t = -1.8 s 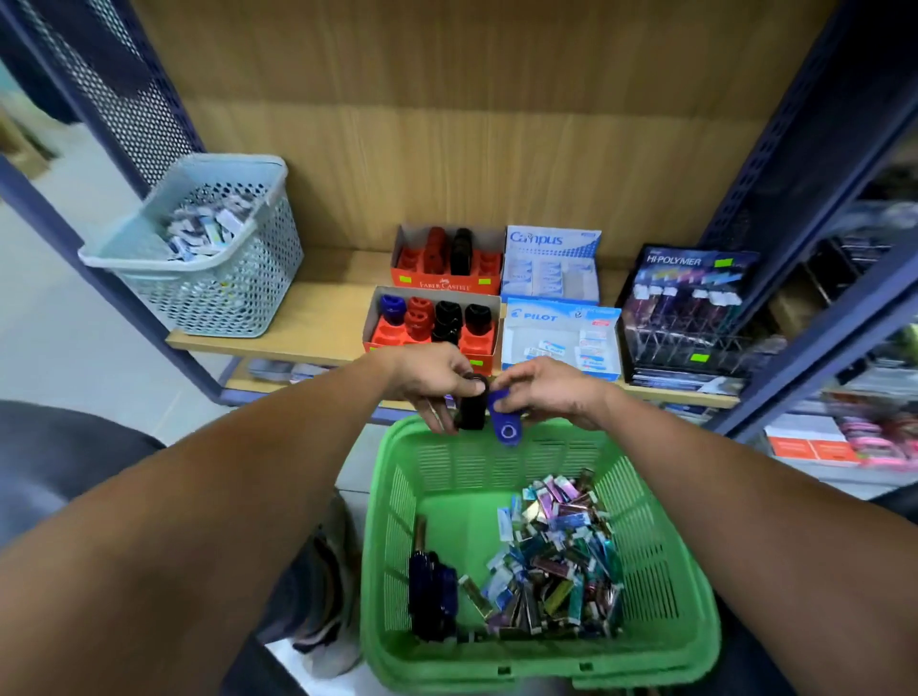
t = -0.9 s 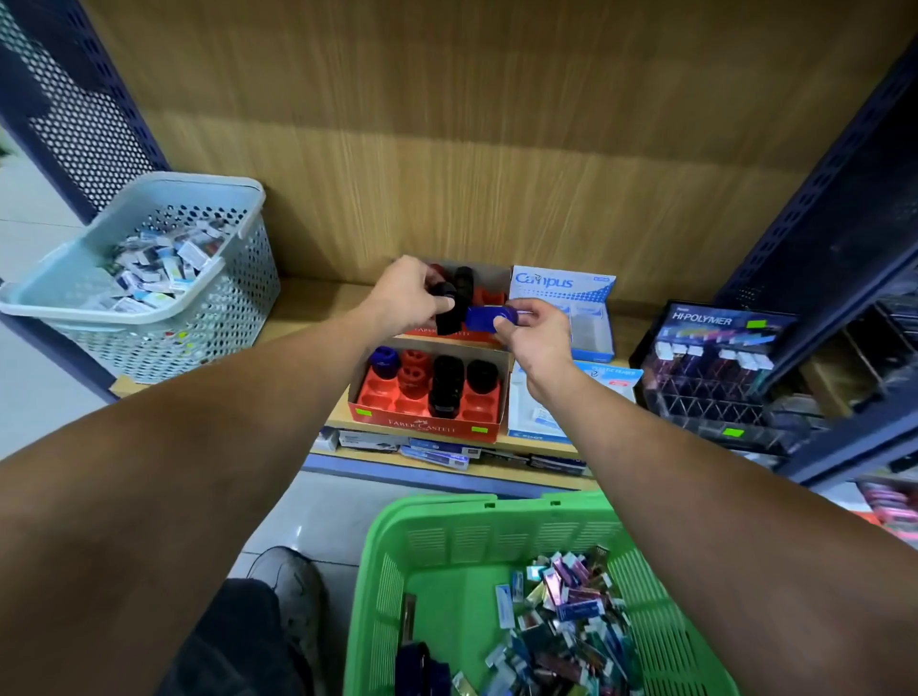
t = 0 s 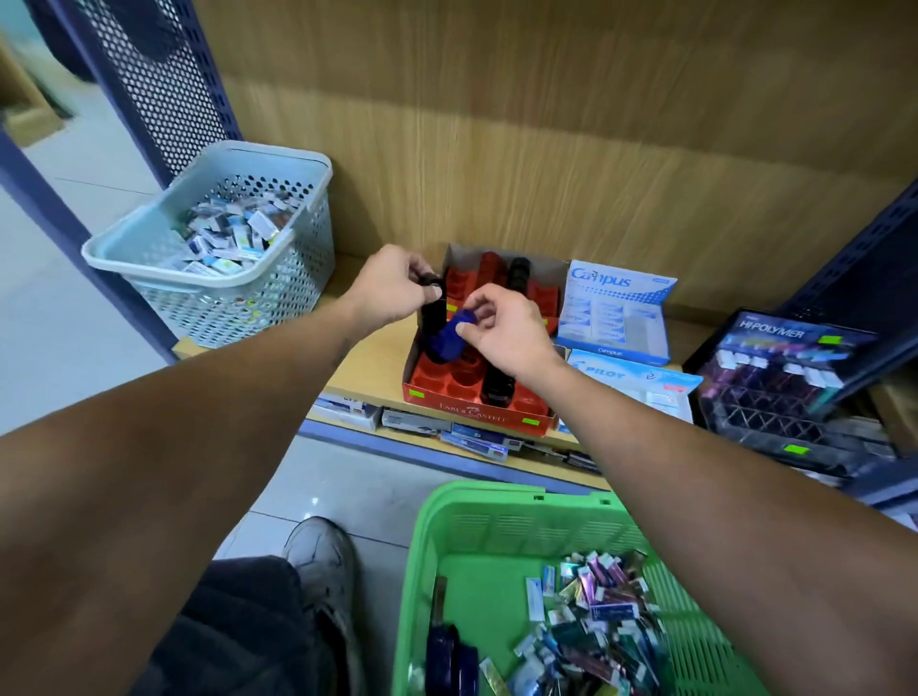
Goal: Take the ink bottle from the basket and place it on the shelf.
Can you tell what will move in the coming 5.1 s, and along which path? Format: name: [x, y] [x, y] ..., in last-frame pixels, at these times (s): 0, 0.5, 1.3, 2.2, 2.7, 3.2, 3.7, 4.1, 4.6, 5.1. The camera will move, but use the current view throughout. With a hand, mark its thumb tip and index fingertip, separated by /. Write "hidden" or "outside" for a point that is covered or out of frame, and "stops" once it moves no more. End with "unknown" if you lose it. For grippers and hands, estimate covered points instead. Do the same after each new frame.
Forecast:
black ink bottle: [432, 309] [473, 282] [501, 258] [503, 258] [506, 270] [456, 247] [462, 263] stops
blue ink bottle: [453, 336] [547, 288] [546, 283] hidden hidden hidden [547, 281] stops
left hand: [435, 292]/[432, 289] [477, 279]/[471, 269] [505, 260]/[503, 248] [482, 256]/[479, 237] [501, 291]/[500, 261] [425, 264]/[444, 250] [420, 293]/[432, 283] [437, 299]/[445, 293] [438, 293]/[441, 294] [512, 411]/[518, 395]
right hand: [461, 327]/[466, 314] [556, 288]/[560, 274] [568, 279]/[553, 275] [498, 264]/[495, 234] [489, 258]/[509, 253] [465, 247]/[467, 229] [468, 255]/[476, 239] [465, 253]/[471, 239] [481, 263]/[477, 249] [567, 405]/[546, 387]

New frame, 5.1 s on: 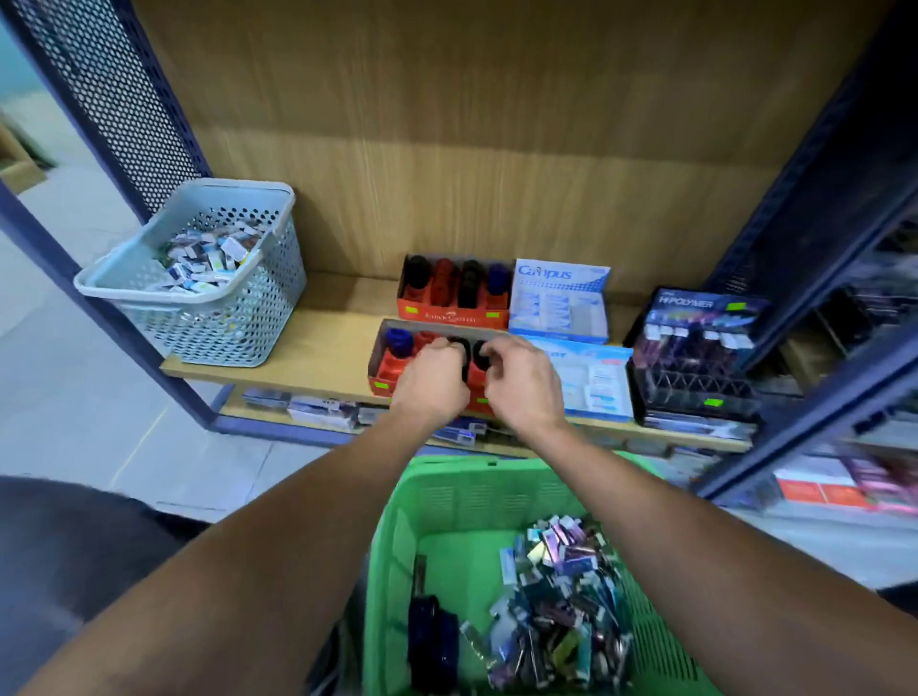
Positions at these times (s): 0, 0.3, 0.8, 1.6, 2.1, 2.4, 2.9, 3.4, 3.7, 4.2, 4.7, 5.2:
blue ink bottle: hidden hidden hidden hidden [481, 577] [489, 539] [516, 511] [536, 493] [523, 505] [527, 456] [485, 386] [438, 332]
blue ink bottle: hidden hidden hidden hidden [468, 583] [473, 551] [490, 537] [488, 520] [484, 525] [477, 484] [430, 427] [381, 367]
black ink bottle: hidden hidden hidden hidden hidden [465, 546] [486, 504] [483, 481] [482, 479] [477, 439] [430, 384] [377, 325]
left hand: [457, 386]/[463, 373] [483, 520]/[487, 514] [439, 611]/[439, 589] [458, 586]/[463, 609] [475, 551]/[486, 558] [478, 544]/[481, 542] [500, 529]/[501, 512] [498, 505]/[492, 490] [498, 508]/[489, 486] [496, 458]/[482, 433] [449, 398]/[441, 388] [388, 341]/[378, 325]
right hand: [501, 376]/[484, 362] [525, 529]/[511, 518] [463, 617]/[464, 601] [436, 626]/[422, 634] [457, 582]/[451, 560] [472, 572]/[470, 532] [521, 559]/[488, 508] [535, 542]/[508, 496] [530, 548]/[508, 517] [510, 480]/[511, 459] [476, 395]/[476, 366] [429, 335]/[441, 321]

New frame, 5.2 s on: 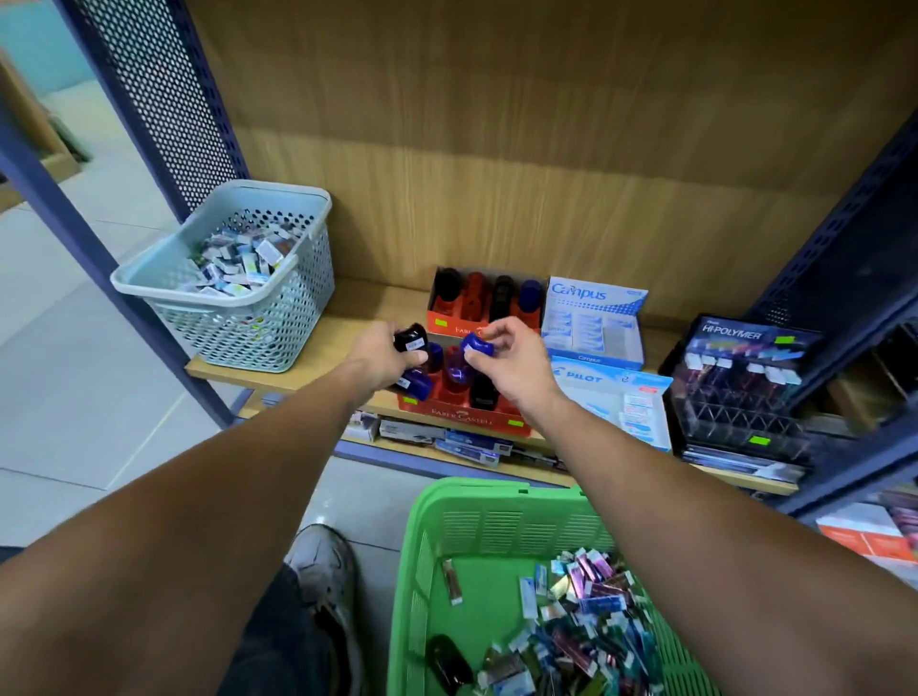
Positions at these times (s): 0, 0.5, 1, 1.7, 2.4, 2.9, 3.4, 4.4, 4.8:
blue ink bottle: [475, 352] [430, 359] [425, 355] hidden hidden hidden hidden [424, 365] [424, 365]
blue ink bottle: [413, 383] [397, 394] [412, 377] [478, 336] [469, 328] [481, 335] [501, 338] [532, 299] [529, 302]
black ink bottle: [412, 340] [390, 351] [398, 335] [441, 336] [480, 343] [521, 377] [515, 379] stops
left hand: [422, 357]/[412, 340] [400, 363]/[388, 353] [409, 343]/[400, 329] [456, 331]/[450, 328] [493, 350]/[487, 341] [481, 350]/[495, 311] [497, 359]/[497, 323] [502, 330]/[499, 302] [502, 331]/[499, 304]
right hand: [465, 354]/[479, 340] [429, 366]/[427, 348] [429, 351]/[422, 345] [482, 352]/[495, 342] [488, 346]/[482, 322] [519, 379]/[526, 362] [531, 372]/[520, 364] [544, 300]/[542, 287] [540, 304]/[531, 299]

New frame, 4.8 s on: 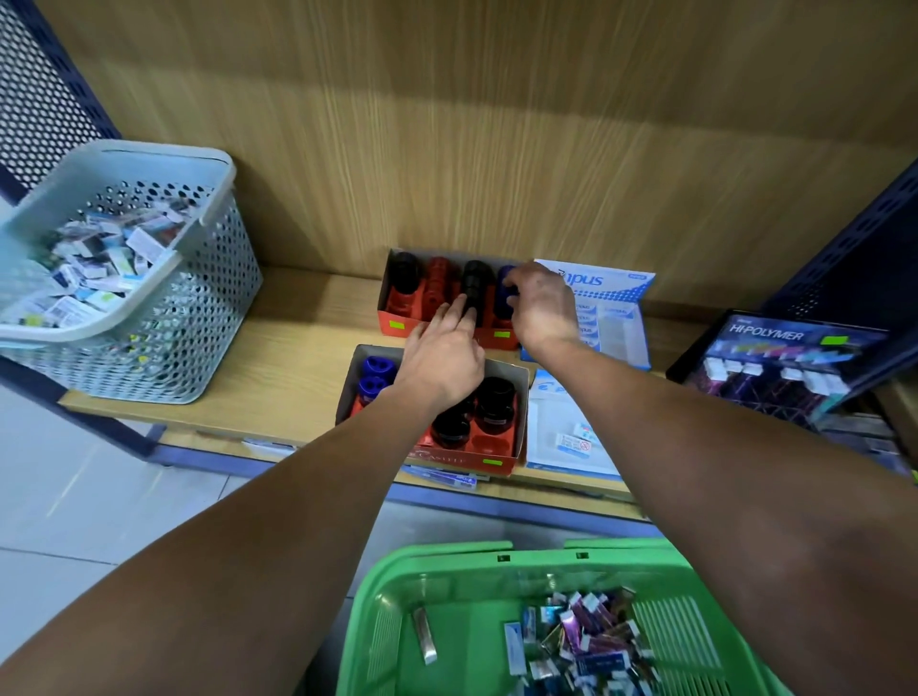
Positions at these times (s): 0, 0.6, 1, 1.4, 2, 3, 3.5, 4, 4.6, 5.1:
black ink bottle: outside outside outside outside outside hidden hidden hidden [489, 656] [516, 546]
left hand: [473, 338]/[469, 300] [468, 336]/[468, 301] [516, 494]/[526, 474] outside/[467, 666] outside [445, 662]/[441, 625] [441, 677]/[443, 655] [463, 678]/[463, 651] [473, 652]/[473, 635] [503, 558]/[495, 543]
right hand: [522, 298]/[510, 291] [537, 312]/[515, 271] [554, 501]/[530, 495] [514, 689]/[498, 676] outside [472, 688]/[461, 663] outside/[491, 693] outside outside/[492, 646] [515, 573]/[509, 536]

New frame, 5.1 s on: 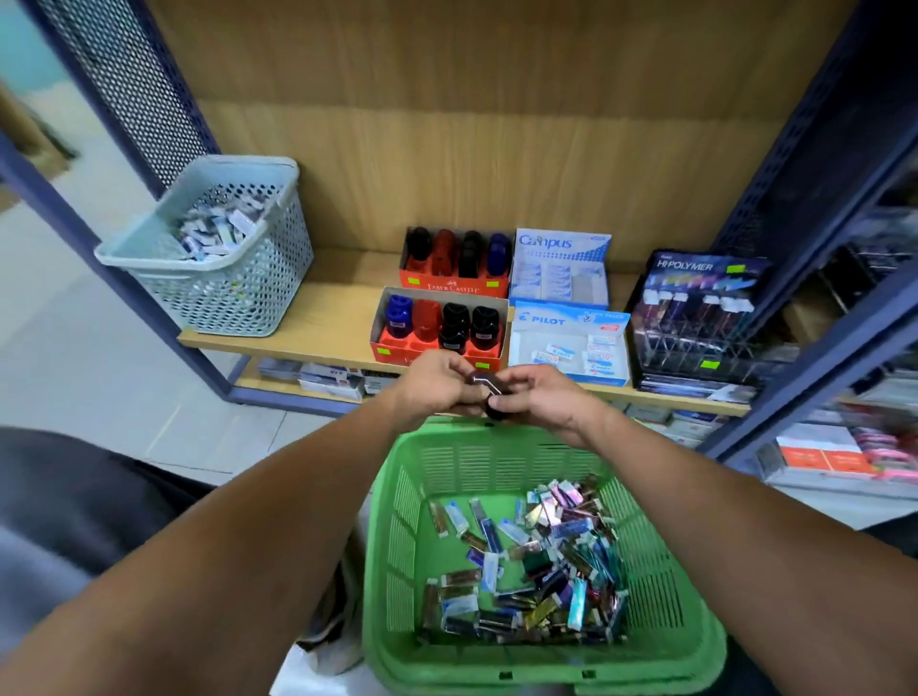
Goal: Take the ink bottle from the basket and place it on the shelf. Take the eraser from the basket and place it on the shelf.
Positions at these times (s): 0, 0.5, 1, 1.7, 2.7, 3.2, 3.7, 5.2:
black ink bottle: [491, 393] [488, 331] [484, 333] [479, 340] stops
left hand: [482, 399]/[476, 390] [463, 363]/[462, 333] [453, 364]/[468, 340] [430, 376]/[431, 343] [503, 495]/[497, 493] [499, 520]/[496, 499] [486, 516]/[484, 501] [508, 501]/[514, 496]
right hand: [490, 412]/[487, 393] [492, 338]/[498, 315] [487, 341]/[490, 318] [494, 361]/[499, 333] [555, 502]/[546, 486] [530, 545]/[569, 481] [548, 520]/[543, 508] [576, 539]/[569, 523]

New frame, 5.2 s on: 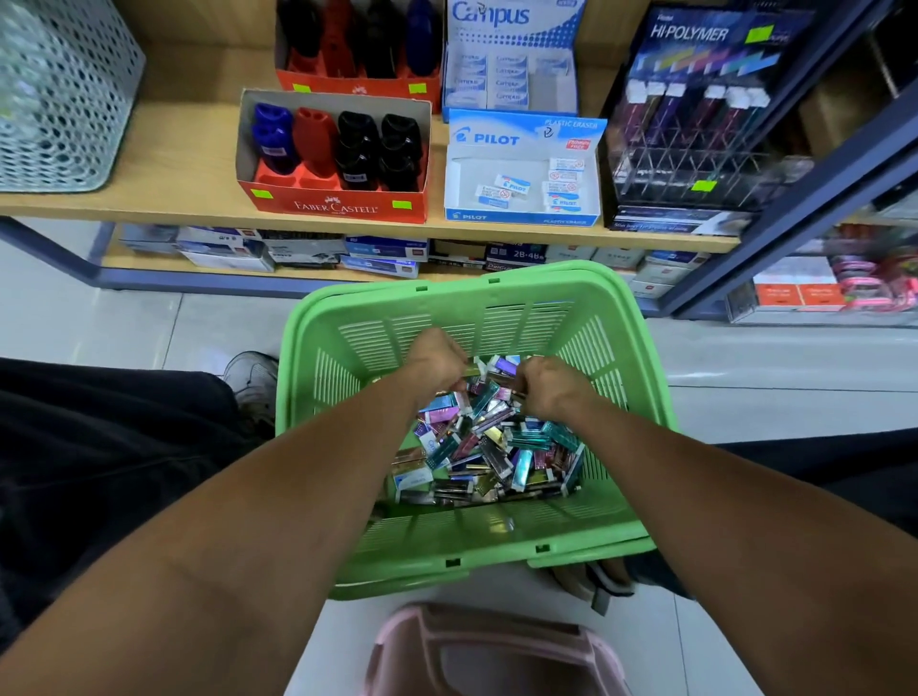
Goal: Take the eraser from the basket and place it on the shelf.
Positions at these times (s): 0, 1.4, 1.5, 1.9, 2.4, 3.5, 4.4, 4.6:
bunch of small teal eraser packs: hidden [478, 367] [471, 367] [473, 365] [468, 382] [474, 387] [462, 386] [459, 388]
left hand: [457, 373]/[464, 367] [479, 388]/[477, 378] [467, 387]/[468, 372] [477, 394]/[468, 365] [478, 384]/[480, 377] [481, 391]/[481, 373] [471, 388]/[473, 382] [470, 387]/[470, 380]
right hand: [533, 404]/[526, 388] [499, 372]/[497, 365] [510, 387]/[502, 370] [503, 394]/[499, 376] [513, 362]/[503, 356] [538, 406]/[531, 378] [535, 383]/[533, 365] [540, 390]/[533, 371]

